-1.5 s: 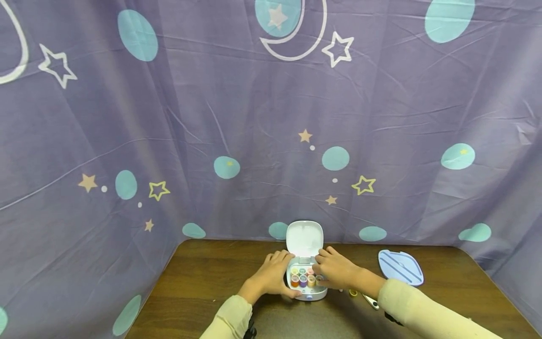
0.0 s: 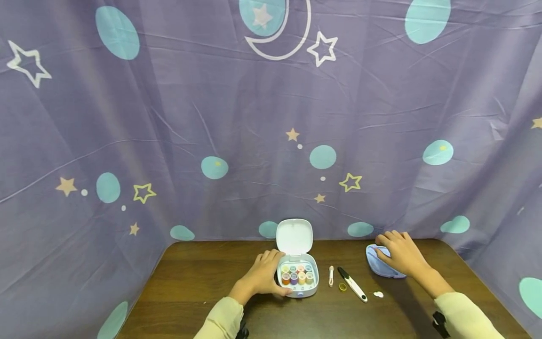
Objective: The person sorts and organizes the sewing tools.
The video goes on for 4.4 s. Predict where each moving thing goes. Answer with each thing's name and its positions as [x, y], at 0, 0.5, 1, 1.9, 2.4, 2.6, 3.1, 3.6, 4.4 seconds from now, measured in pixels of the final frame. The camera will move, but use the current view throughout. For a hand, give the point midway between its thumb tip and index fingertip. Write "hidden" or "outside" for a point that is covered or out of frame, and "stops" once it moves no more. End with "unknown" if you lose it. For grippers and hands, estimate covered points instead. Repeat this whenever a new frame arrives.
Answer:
light blue plastic insert tray: [384, 262] [385, 261] [385, 261] [385, 261] [384, 261] [381, 257] [348, 241] [316, 251] [300, 265]
right hand: [370, 248] [381, 259] [383, 263] [383, 263] [382, 263] [379, 259] [347, 244] [316, 253] [301, 267]

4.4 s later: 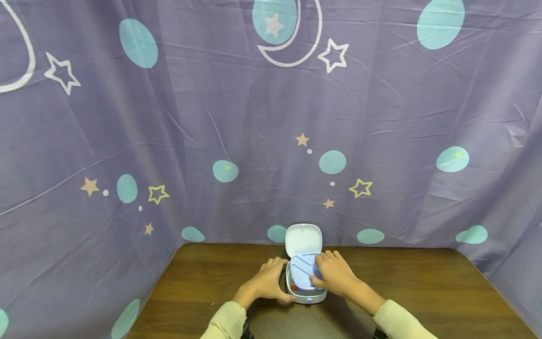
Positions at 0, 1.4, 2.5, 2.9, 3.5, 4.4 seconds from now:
right hand: [309, 272] [304, 278] [304, 279] [310, 268] [345, 270] [357, 291]

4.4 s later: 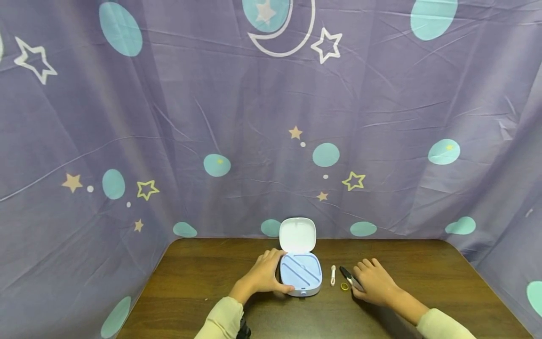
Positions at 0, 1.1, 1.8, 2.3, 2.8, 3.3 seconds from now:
white thread snips with black cap: [352, 280] [351, 276] [347, 259] [325, 254] [309, 258] [300, 265]
right hand: [349, 283] [352, 279] [347, 263] [325, 258] [309, 263] [301, 269]

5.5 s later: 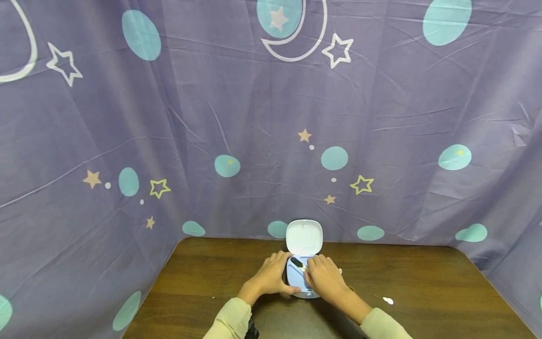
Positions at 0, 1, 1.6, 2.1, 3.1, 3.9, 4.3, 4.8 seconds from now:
small pink seam ripper: [339, 280] [339, 280] [339, 282] [336, 281] [330, 258] [312, 255] [310, 260] [309, 260]
right hand: [303, 271] [336, 275] [334, 276] [336, 275] [332, 259] [313, 258] [311, 261] [309, 260]

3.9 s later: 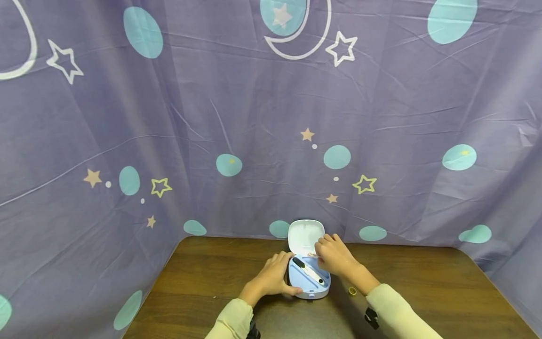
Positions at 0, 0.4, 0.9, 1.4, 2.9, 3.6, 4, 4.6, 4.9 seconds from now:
right hand: [315, 258] [313, 261] [311, 260] [311, 260] [326, 272] [344, 285] [347, 291] stops

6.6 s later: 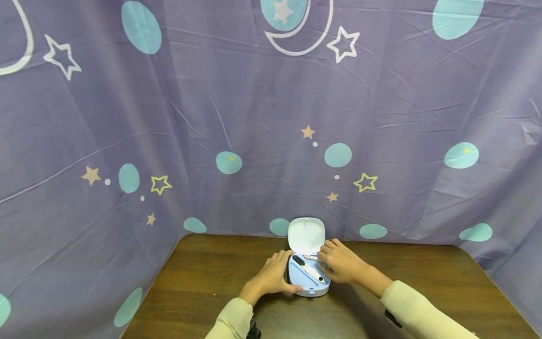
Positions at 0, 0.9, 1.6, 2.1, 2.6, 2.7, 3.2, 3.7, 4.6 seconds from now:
small silver needle threader: [390, 298] [390, 298] [390, 298] [390, 298] [390, 298] [390, 298] [388, 295] [385, 294] [375, 282]
right hand: [317, 266] [317, 265] [360, 276] [383, 298] [386, 298] [385, 298] [382, 294] [383, 297] [373, 285]

